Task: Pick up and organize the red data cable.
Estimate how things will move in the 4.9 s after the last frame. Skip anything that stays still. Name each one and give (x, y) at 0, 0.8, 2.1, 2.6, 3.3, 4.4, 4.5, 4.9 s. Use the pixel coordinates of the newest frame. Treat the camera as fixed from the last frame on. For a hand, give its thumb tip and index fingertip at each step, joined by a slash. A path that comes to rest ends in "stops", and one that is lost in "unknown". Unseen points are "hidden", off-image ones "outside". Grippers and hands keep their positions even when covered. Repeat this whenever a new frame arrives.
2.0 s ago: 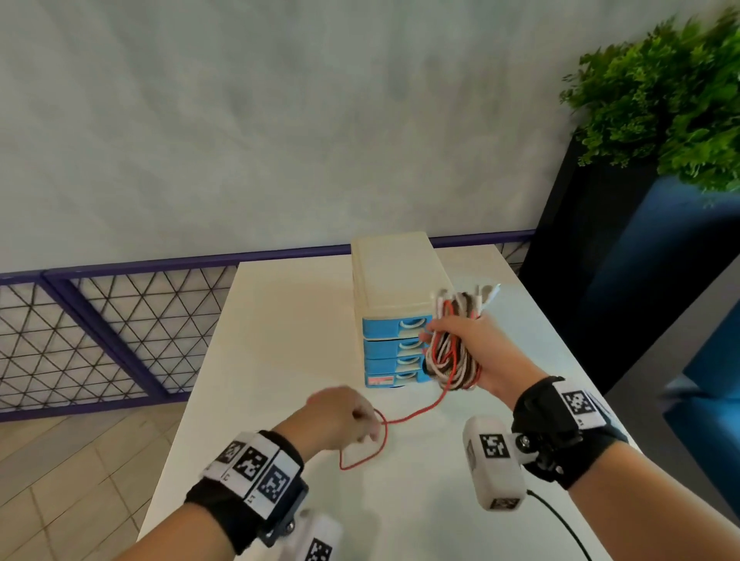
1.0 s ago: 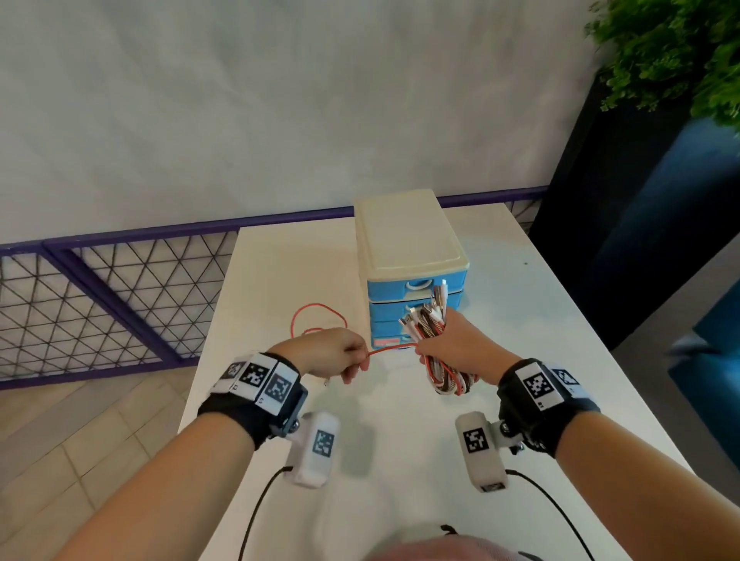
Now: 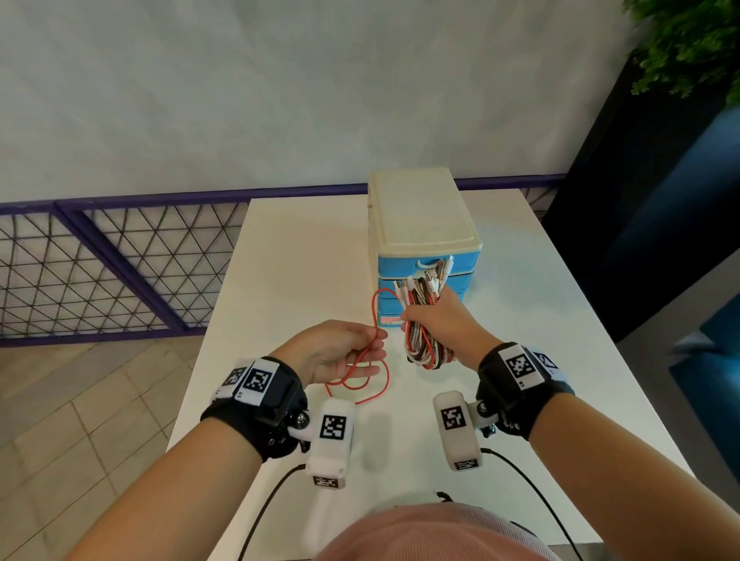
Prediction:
bundle of red, white and black data cables: (424, 322) (422, 315) (455, 296) (431, 318) (423, 327) (473, 281) (467, 286) (429, 318)
left hand: (373, 334)/(387, 338) (426, 308)/(420, 310) (376, 313)/(379, 323) (383, 288)/(375, 307) (420, 304)/(421, 314) (400, 359)/(401, 388) (390, 342)/(388, 369) (395, 295)/(391, 287)
right hand: (404, 312)/(407, 300) (409, 258)/(388, 291) (423, 281)/(427, 274) (401, 304)/(400, 297) (398, 271)/(385, 296) (468, 250)/(460, 254) (454, 257)/(446, 262) (403, 296)/(394, 294)

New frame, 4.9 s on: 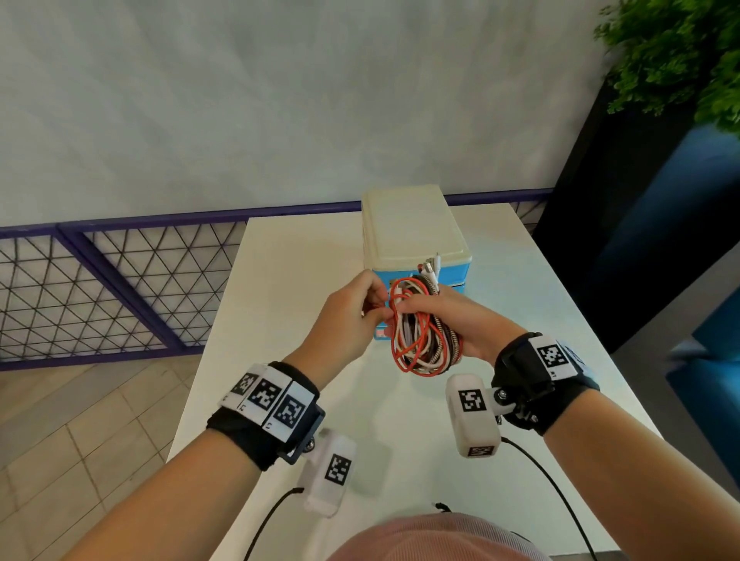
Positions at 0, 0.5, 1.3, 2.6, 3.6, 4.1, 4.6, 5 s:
bundle of red, white and black data cables: (421, 329) (442, 321) (416, 330) (412, 347) (401, 377) (399, 357) (414, 361) (389, 349)
left hand: (388, 307)/(383, 299) (357, 307)/(360, 333) (431, 334)/(426, 341) (395, 349)/(397, 281) (391, 345)/(419, 317) (384, 358)/(380, 341) (404, 382)/(391, 358) (380, 376)/(370, 373)
right hand: (395, 308)/(386, 306) (417, 307)/(414, 297) (382, 313)/(385, 307) (379, 345)/(377, 338) (373, 358)/(364, 353) (395, 279)/(369, 355) (399, 295)/(391, 358) (386, 369)/(383, 311)

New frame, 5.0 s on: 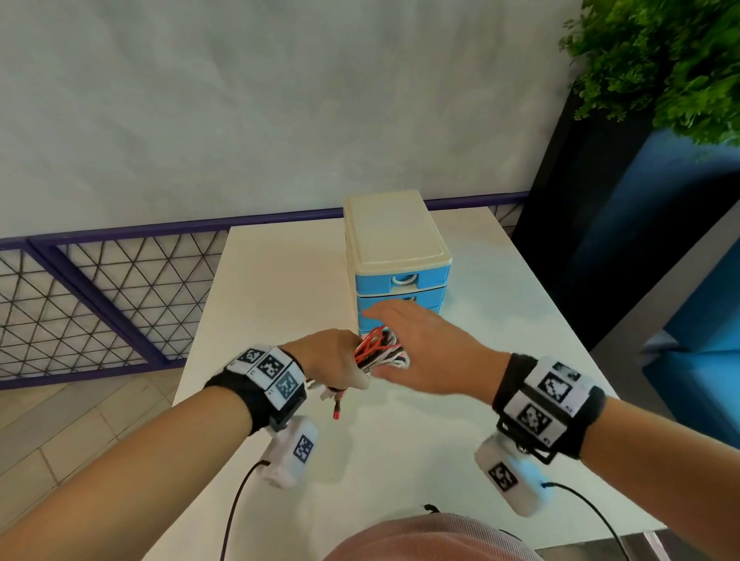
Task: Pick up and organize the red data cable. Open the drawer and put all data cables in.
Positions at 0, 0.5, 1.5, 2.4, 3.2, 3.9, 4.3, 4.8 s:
bundle of red, white and black data cables: (373, 352) (362, 390) (397, 310) (412, 289) (407, 298) (408, 284) (407, 280) (391, 278)
blue plastic drawer: (402, 280) (402, 280) (402, 280) (410, 318) (404, 323) (422, 308) (422, 308) (395, 291)
left hand: (365, 380)/(355, 376) (381, 394)/(379, 397) (369, 268)/(375, 266) (395, 321)/(407, 260) (387, 320)/(395, 275) (396, 324)/(383, 261) (391, 339)/(384, 264) (382, 291)/(378, 266)
right hand: (370, 371)/(366, 314) (389, 352)/(365, 332) (421, 321)/(417, 302) (442, 299)/(448, 300) (377, 294)/(395, 299) (393, 322)/(382, 305) (397, 312)/(381, 294) (398, 258)/(397, 257)

